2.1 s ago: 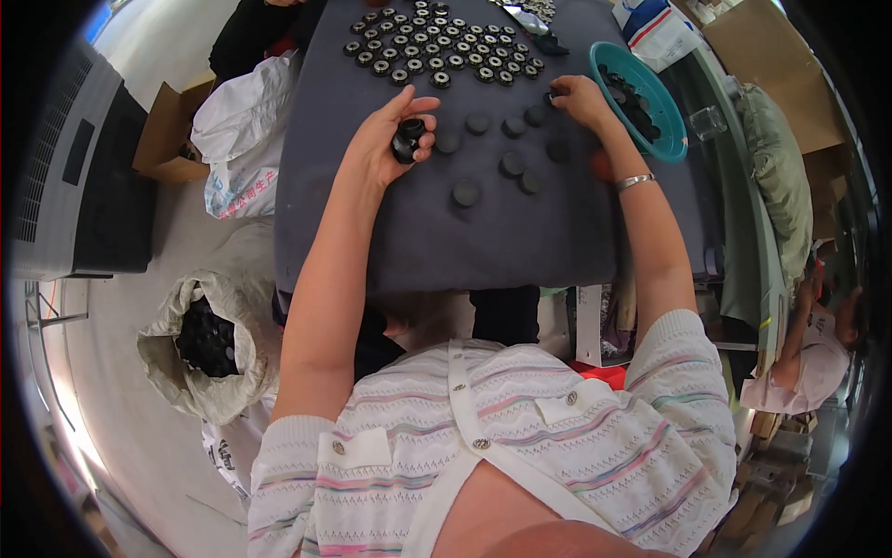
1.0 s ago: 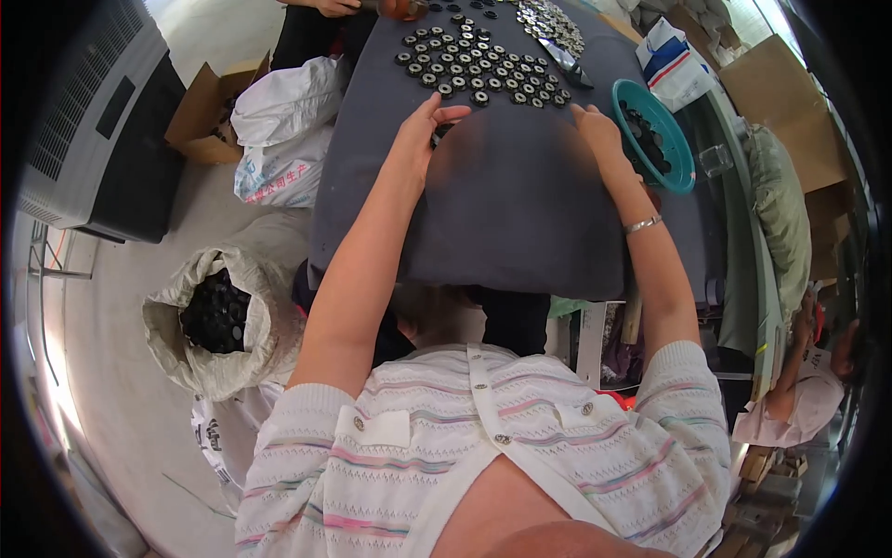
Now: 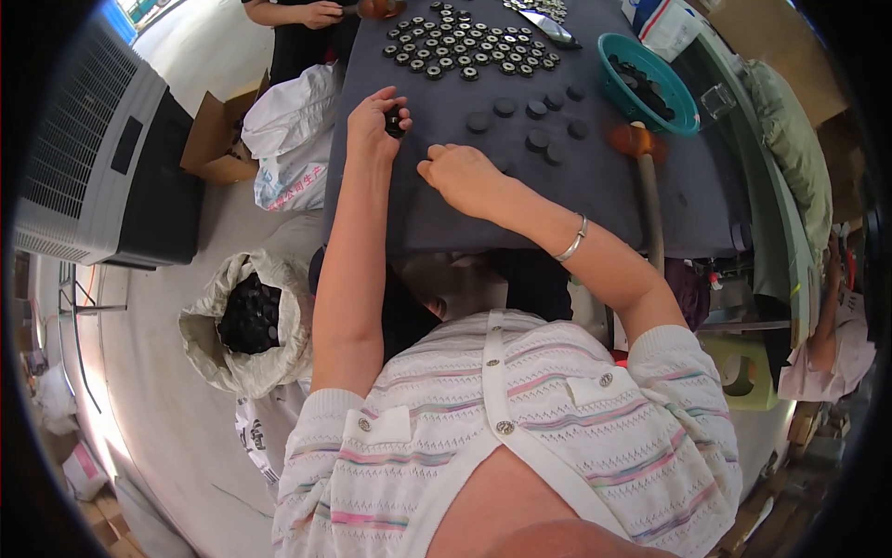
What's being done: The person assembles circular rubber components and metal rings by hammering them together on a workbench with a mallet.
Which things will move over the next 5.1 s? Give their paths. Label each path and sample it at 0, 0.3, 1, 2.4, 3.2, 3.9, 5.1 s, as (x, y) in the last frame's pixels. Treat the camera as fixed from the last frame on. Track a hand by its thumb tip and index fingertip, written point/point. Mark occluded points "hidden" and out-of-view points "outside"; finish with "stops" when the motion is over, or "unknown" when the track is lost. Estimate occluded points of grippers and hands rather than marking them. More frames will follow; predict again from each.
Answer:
black rubber disc: hidden hidden hidden (404, 101) (438, 67) (440, 82) hidden
black rubber disc: hidden (437, 149) (474, 68) (446, 119) stops
left hand: (388, 99)/(391, 90) (380, 102)/(389, 97) (404, 103)/(410, 92) (391, 86)/(413, 99) (383, 86)/(407, 91) (386, 88)/(408, 92) (341, 101)/(379, 86)
right hand: (438, 180)/(434, 176) (445, 161)/(436, 143) (480, 80)/(471, 63) (405, 90)/(400, 89) (436, 77)/(439, 65) (445, 85)/(431, 71) (391, 130)/(380, 124)

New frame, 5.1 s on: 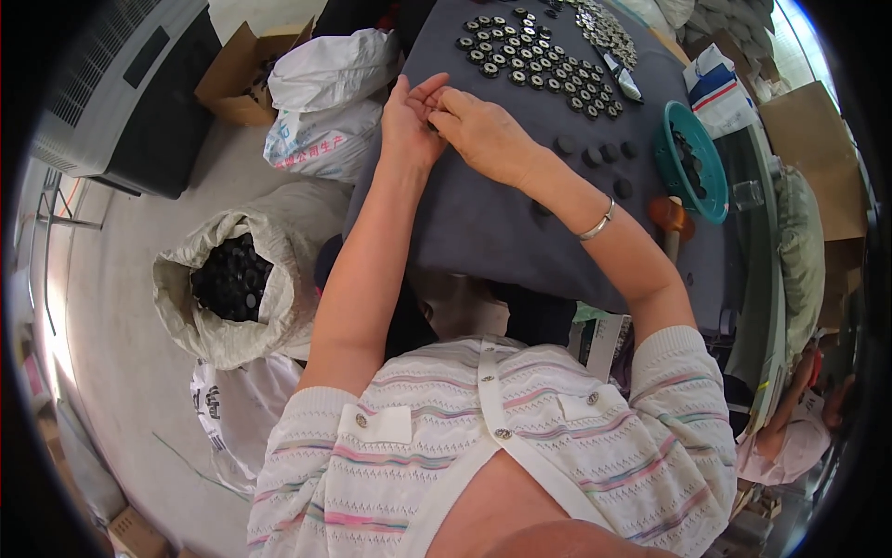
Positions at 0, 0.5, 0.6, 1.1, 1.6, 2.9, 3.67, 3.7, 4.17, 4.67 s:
black rubber disc: hidden hidden hidden (447, 145) (444, 141) (453, 179) (513, 64) (509, 62) (489, 73) (488, 78)
left hand: (399, 80)/(445, 78) (405, 79)/(449, 81) (407, 79)/(454, 81) (431, 72)/(476, 91) (417, 74)/(459, 90) (405, 69)/(440, 75) (479, 126)/(488, 111) (481, 127)/(490, 112) (480, 128)/(485, 115) (451, 98)/(456, 95)
right hand: (449, 133)/(439, 123) (445, 143)/(436, 134) (444, 149)/(435, 137) (455, 134)/(457, 124) (549, 82)/(547, 81) (464, 176)/(450, 163) (507, 79)/(506, 57) (505, 74)/(503, 53) (488, 82)/(482, 63) (490, 86)/(481, 65)

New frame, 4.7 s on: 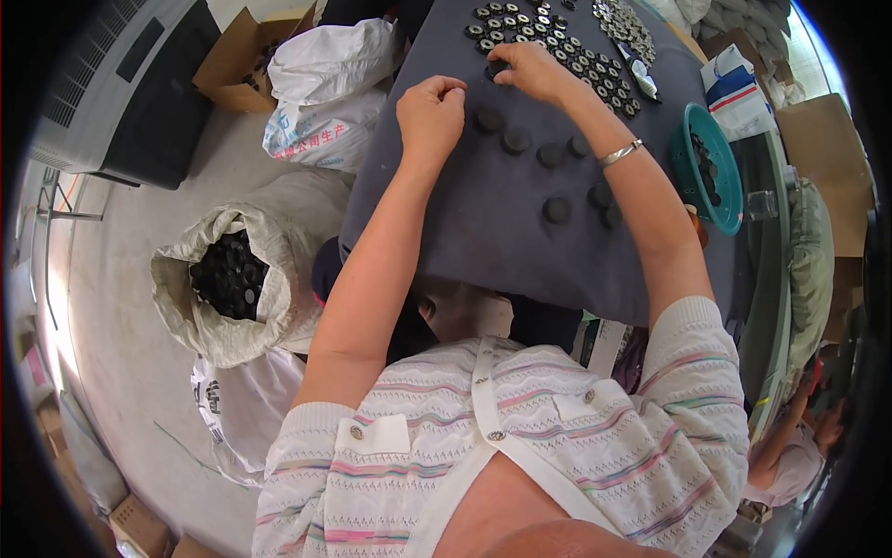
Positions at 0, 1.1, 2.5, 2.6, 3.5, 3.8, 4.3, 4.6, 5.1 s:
mallet with orange head: (695, 227) (695, 227) (514, 44) (510, 47) (525, 66) (549, 77) (545, 119) (579, 142) (588, 142)
left hand: (455, 91)/(461, 88) (443, 83)/(450, 79) (444, 89)/(450, 86) (444, 90)/(450, 87) (431, 82)/(441, 74) stops
right hand: (498, 78)/(490, 56) (685, 271)/(694, 274) (542, 102)/(537, 53) (540, 107)/(531, 58) (545, 157)/(536, 94) (567, 167)/(571, 103) (570, 197)/(572, 140) (597, 211)/(605, 154) (599, 218)/(608, 162)

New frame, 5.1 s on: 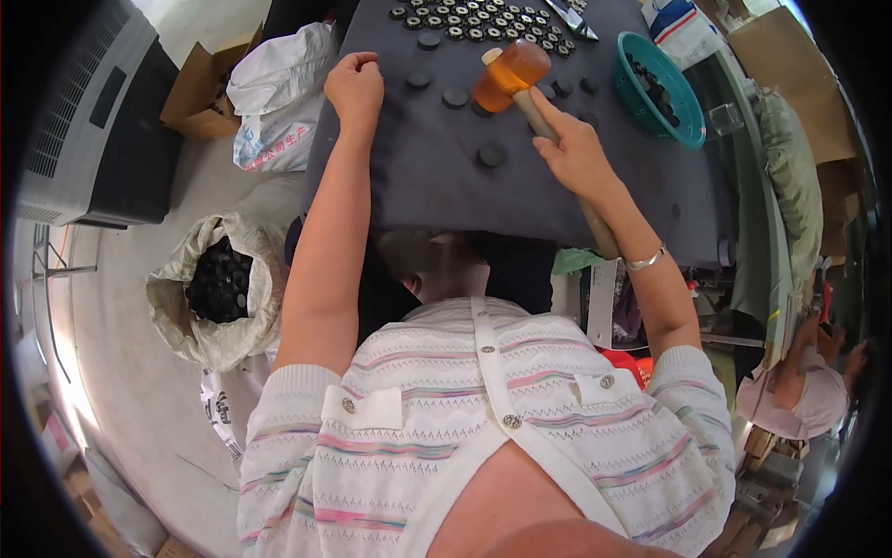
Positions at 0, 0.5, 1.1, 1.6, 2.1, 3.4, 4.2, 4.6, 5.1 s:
mallet with orange head: (510, 75) (520, 118) (525, 56) (546, 54) (577, 56) (602, 84) (602, 44) (575, 63) (610, 102)
right hand: (543, 146)/(536, 91) (558, 200)/(546, 139) (554, 109)/(551, 63) (568, 110)/(567, 63) (587, 120)/(591, 73) (605, 164)/(614, 111) (605, 110)/(613, 67) (594, 114)/(599, 72) (622, 157)/(627, 115)

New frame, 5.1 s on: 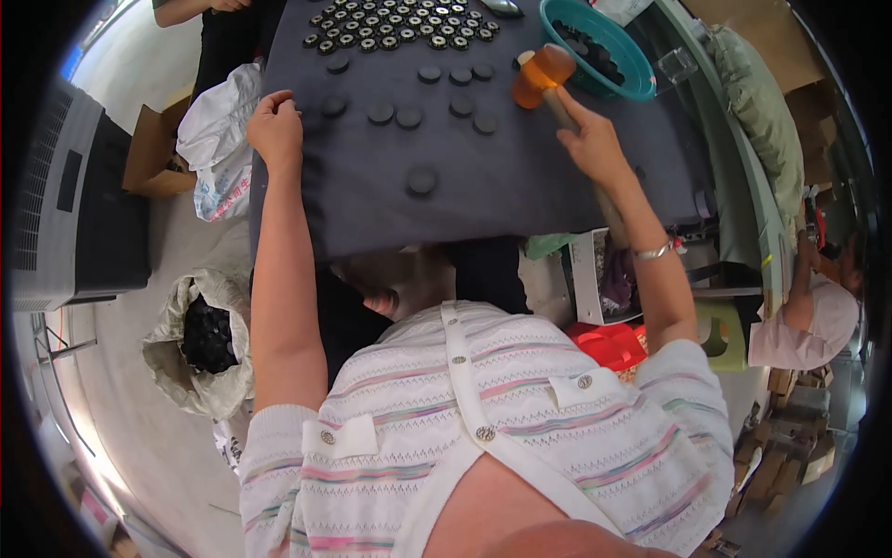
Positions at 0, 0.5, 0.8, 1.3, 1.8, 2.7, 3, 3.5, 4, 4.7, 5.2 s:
mallet with orange head: (542, 75) (559, 49) (535, 36) (529, 49) (536, 55) (597, 113) stops
black rubber disc: (333, 105) (333, 105) (333, 105) (333, 105) (333, 105) (337, 111) hidden hidden hidden (344, 155) hidden
black rubber disc: (381, 113) (381, 113) (381, 113) (381, 113) (381, 113) (381, 113) (380, 110) hidden hidden (360, 149) hidden
black rubber disc: (408, 117) (408, 117) (408, 117) (408, 117) (408, 117) (408, 117) (408, 117) (408, 117) (419, 118) (387, 146) hidden
black rubber disc: (429, 74) (429, 74) (429, 74) (429, 74) (429, 74) (429, 74) (429, 74) (427, 68) (410, 91) (373, 148) hidden
black rubber disc: (482, 71) (482, 71) (482, 71) (482, 71) (482, 71) (482, 71) (482, 71) (482, 70) (464, 83) (415, 126) hidden
black rubber disc: (512, 67) (512, 67) (512, 67) (512, 67) (512, 67) (512, 67) (513, 71) hidden hidden (422, 137) hidden
black rubber disc: (524, 99) (524, 99) (524, 99) (524, 99) (524, 99) (527, 99) hidden hidden hidden (446, 124) hidden
black rubber disc: (484, 123) (484, 123) (484, 123) (484, 123) (484, 123) (484, 123) (484, 123) (484, 123) (482, 120) (404, 125) hidden
left hand: (287, 102)/(291, 94) (286, 103)/(289, 95) (288, 102)/(293, 94) (287, 101)/(292, 94) (284, 104)/(288, 95) (345, 114)/(335, 96) (381, 120)/(382, 95) (429, 75)/(425, 57) (418, 129)/(422, 109) (384, 152)/(371, 116) (195, 292)/(195, 274)
right hand: (568, 131)/(563, 85) (570, 100)/(569, 59) (557, 88)/(547, 50) (552, 97)/(547, 54) (559, 103)/(560, 62) (518, 101)/(528, 91) (504, 74)/(504, 59) (475, 79)/(474, 64) (480, 132)/(476, 111) (403, 145)/(394, 115) (208, 308)/(181, 303)

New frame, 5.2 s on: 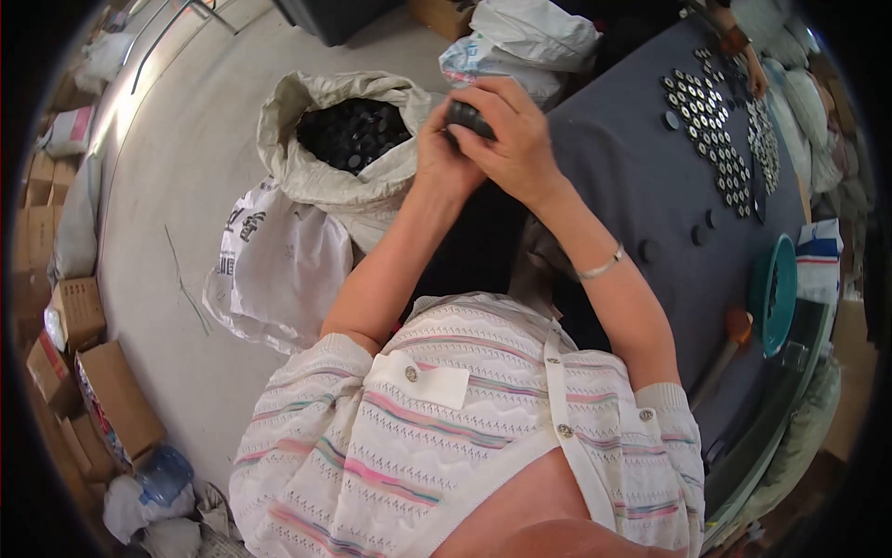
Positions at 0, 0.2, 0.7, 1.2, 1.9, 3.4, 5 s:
mallet with orange head: (739, 326) (739, 326) (739, 326) (739, 326) (739, 326) (739, 326) (740, 296)
black rubber disc: (670, 120) (670, 120) (670, 120) (670, 120) (657, 110) (678, 156) (681, 158)
black rubber disc: (711, 219) (711, 219) (714, 220) (717, 222) (713, 224) (722, 269) (720, 266)
black rubber disc: (648, 251) (648, 251) (648, 251) (645, 241) hidden (657, 155) (661, 157)
left hand: (444, 101)/(462, 94) (348, 121)/(365, 114) (482, 100)/(478, 78) (635, 252)/(653, 235) (661, 118)/(659, 103) (675, 143)/(679, 157) (681, 145)/(683, 162)
right hand: (463, 127)/(460, 95) (377, 122)/(377, 90) (678, 174)/(689, 163) (706, 216)/(714, 211) (700, 229)/(717, 216) (727, 271)/(739, 272) (724, 329)/(739, 314)

